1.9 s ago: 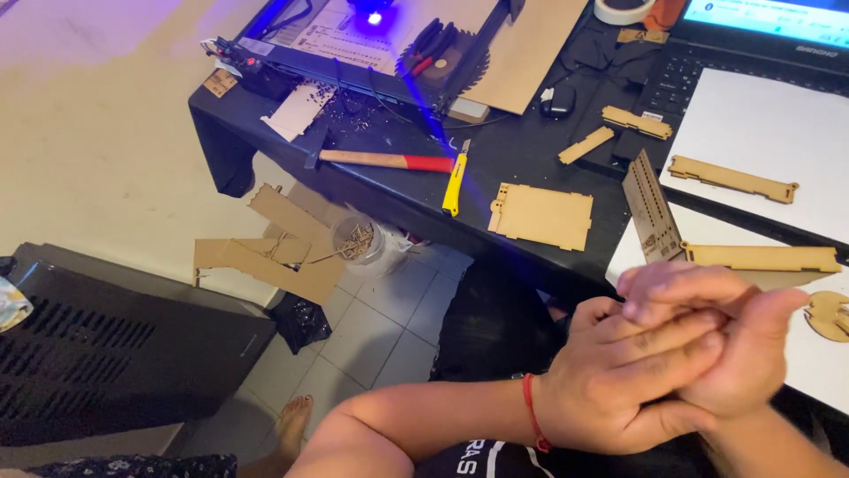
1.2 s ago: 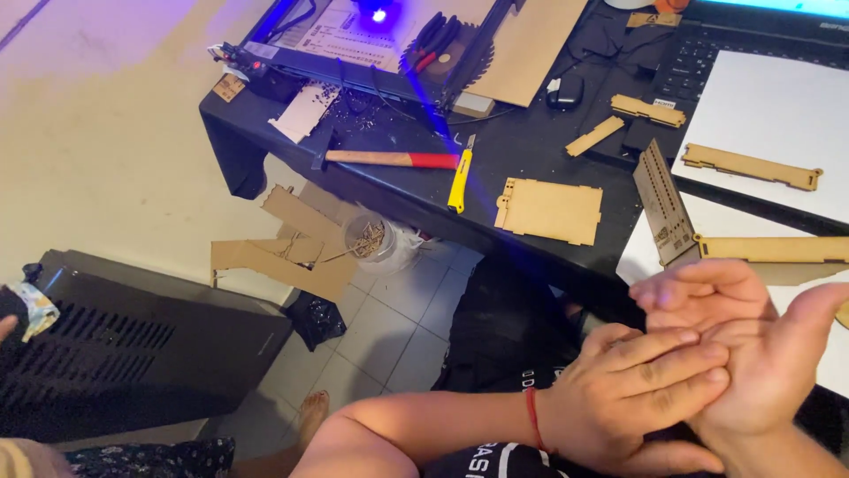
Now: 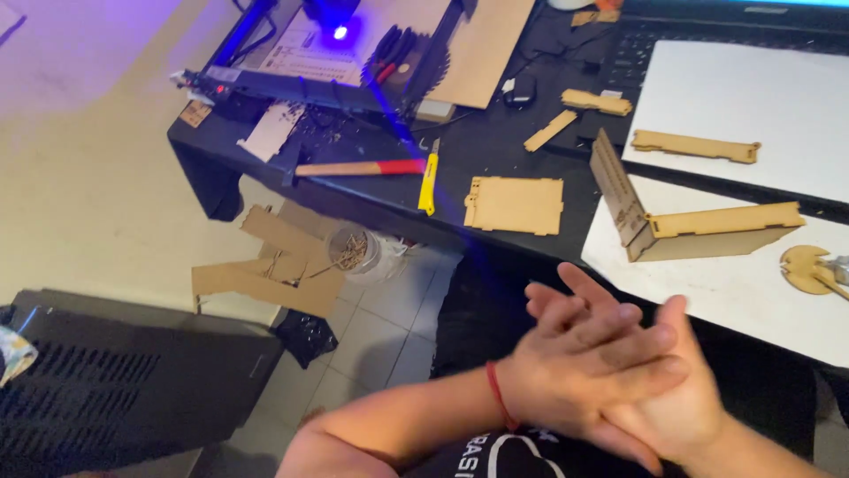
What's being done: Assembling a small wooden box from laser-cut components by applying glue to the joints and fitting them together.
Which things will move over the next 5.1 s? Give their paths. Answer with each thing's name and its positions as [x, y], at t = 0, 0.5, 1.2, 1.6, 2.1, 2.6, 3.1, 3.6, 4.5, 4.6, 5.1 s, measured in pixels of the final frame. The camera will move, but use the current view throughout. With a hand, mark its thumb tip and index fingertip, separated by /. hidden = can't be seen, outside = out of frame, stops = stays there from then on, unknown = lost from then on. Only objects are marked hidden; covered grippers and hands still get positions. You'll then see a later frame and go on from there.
wooden box with hinged lid: [683, 228] [683, 228] [717, 239] [708, 243] [728, 242] [724, 241] [736, 235] [691, 232] [696, 231] [731, 225] [719, 239]
left hand: [648, 449]/[668, 349] [501, 307]/[497, 311] [772, 206]/[729, 212] [782, 205]/[716, 221] [785, 208]/[718, 223] [782, 208]/[715, 219] [790, 185]/[742, 196] [657, 242]/[660, 225] [689, 237]/[692, 247] [700, 236]/[693, 245] [759, 223]/[715, 225]
right hand: [721, 290]/[577, 274] [772, 377]/[739, 352] [804, 263]/[821, 236] [766, 244]/[782, 261] [785, 236]/[784, 268] [786, 239]/[790, 271] [784, 237]/[778, 264] [796, 247]/[781, 222] [690, 290]/[709, 233] [712, 293]/[727, 262] [739, 238]/[759, 232]

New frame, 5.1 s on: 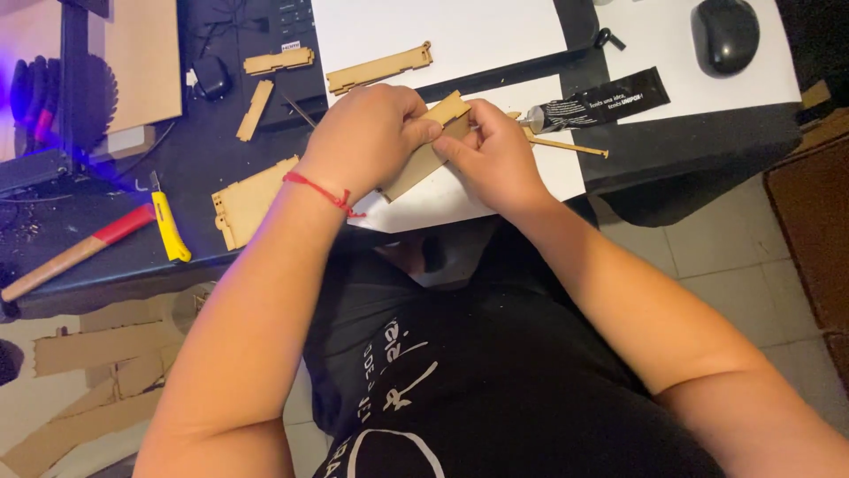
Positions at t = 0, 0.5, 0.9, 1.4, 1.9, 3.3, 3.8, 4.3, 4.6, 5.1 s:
wooden box with hinged lid: [424, 149] [423, 152] [423, 144] [395, 155] [395, 155] [391, 160] [388, 192] [401, 235] [403, 256] [384, 291]
left hand: [433, 123]/[406, 141] [432, 124]/[400, 142] [415, 114]/[421, 116] [298, 245]/[301, 270] [317, 300]/[316, 297] [347, 249]/[339, 225] [377, 258]/[321, 184] [400, 314]/[314, 215] [395, 320]/[321, 217] [406, 345]/[360, 242]
right hand: [437, 140]/[449, 126] [435, 137]/[455, 138] [441, 143]/[450, 131] [492, 199]/[487, 196] [360, 315]/[335, 309] [434, 172]/[399, 116] [440, 195]/[435, 202] [486, 240]/[497, 140] [478, 280]/[494, 178] [513, 366]/[514, 199]

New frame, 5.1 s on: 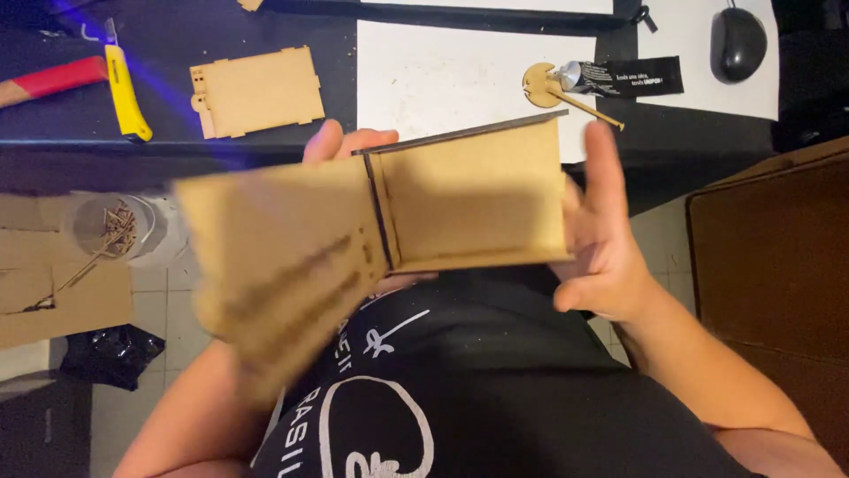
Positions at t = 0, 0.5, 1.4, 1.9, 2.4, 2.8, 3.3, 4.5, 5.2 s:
wooden box with hinged lid: [418, 212] [428, 228] [433, 229] [416, 236] [477, 212] [473, 230] [466, 195] [388, 81] [384, 77]
left hand: [431, 272]/[405, 152] [490, 282]/[472, 158] [418, 318]/[347, 164] [411, 306]/[388, 196] [441, 300]/[425, 153] [487, 325]/[507, 195] [421, 289]/[417, 190] [342, 82]/[284, 0] [230, 129]/[236, 126]
right hand: [563, 297]/[586, 135] [526, 313]/[652, 98] [524, 294]/[600, 114] [529, 306]/[629, 136] [531, 278]/[643, 115] [493, 289]/[586, 122] [504, 269]/[594, 100] [455, 131]/[449, 120] [503, 153]/[499, 141]

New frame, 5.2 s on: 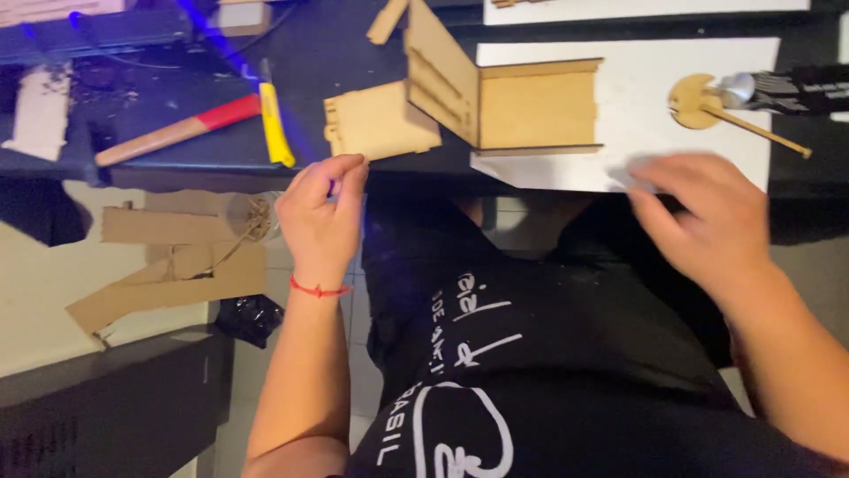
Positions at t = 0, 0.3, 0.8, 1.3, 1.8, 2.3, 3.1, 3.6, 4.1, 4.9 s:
short plain wooden strip: [387, 19] [387, 19] outside [266, 11] [619, 252] [596, 232] [389, 9] outside stops
short notched wooden strip: outside outside outside outside outside outside outside outside [537, 29] [694, 166]
thin wooden glue stick: [760, 131] [760, 131] [760, 131] [760, 131] [760, 131] [760, 131] [760, 131] [760, 131] [768, 127] [726, 126]
left hand: [358, 165]/[363, 161] [367, 52]/[352, 72] [367, 37]/[391, 20] [233, 32]/[228, 9] [613, 245]/[633, 204] [596, 235]/[589, 237] outside/[367, 20] outside [288, 60]/[314, 82] [670, 146]/[701, 128]
right hand: [637, 186]/[634, 172] [674, 254]/[663, 245] [709, 251]/[697, 248] [705, 262]/[694, 258] [594, 278]/[612, 288] [615, 262]/[587, 278] [619, 250]/[601, 239] [631, 248]/[615, 234] [844, 145]/[837, 129] [754, 137]/[751, 134]

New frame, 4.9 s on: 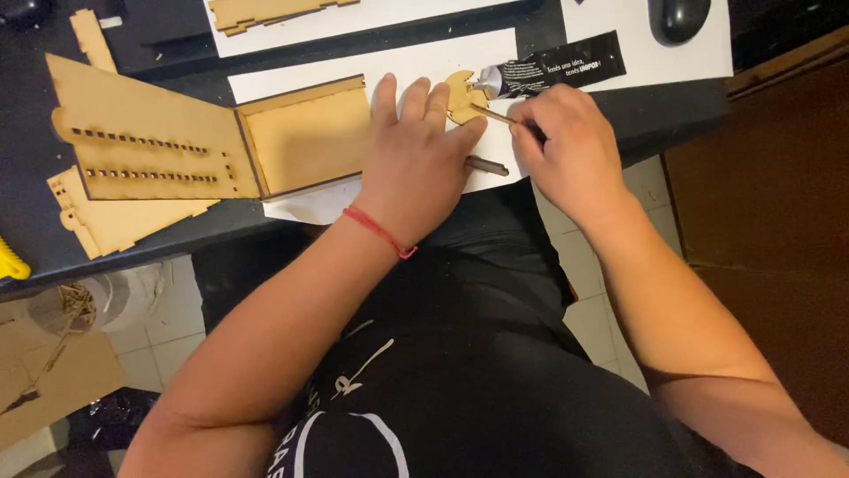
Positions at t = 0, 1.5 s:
thin wooden glue stick: [501, 117] [496, 57]
left hand: [455, 151]/[473, 131] [461, 168]/[476, 135]
right hand: [518, 128]/[515, 125] [536, 81]/[524, 76]

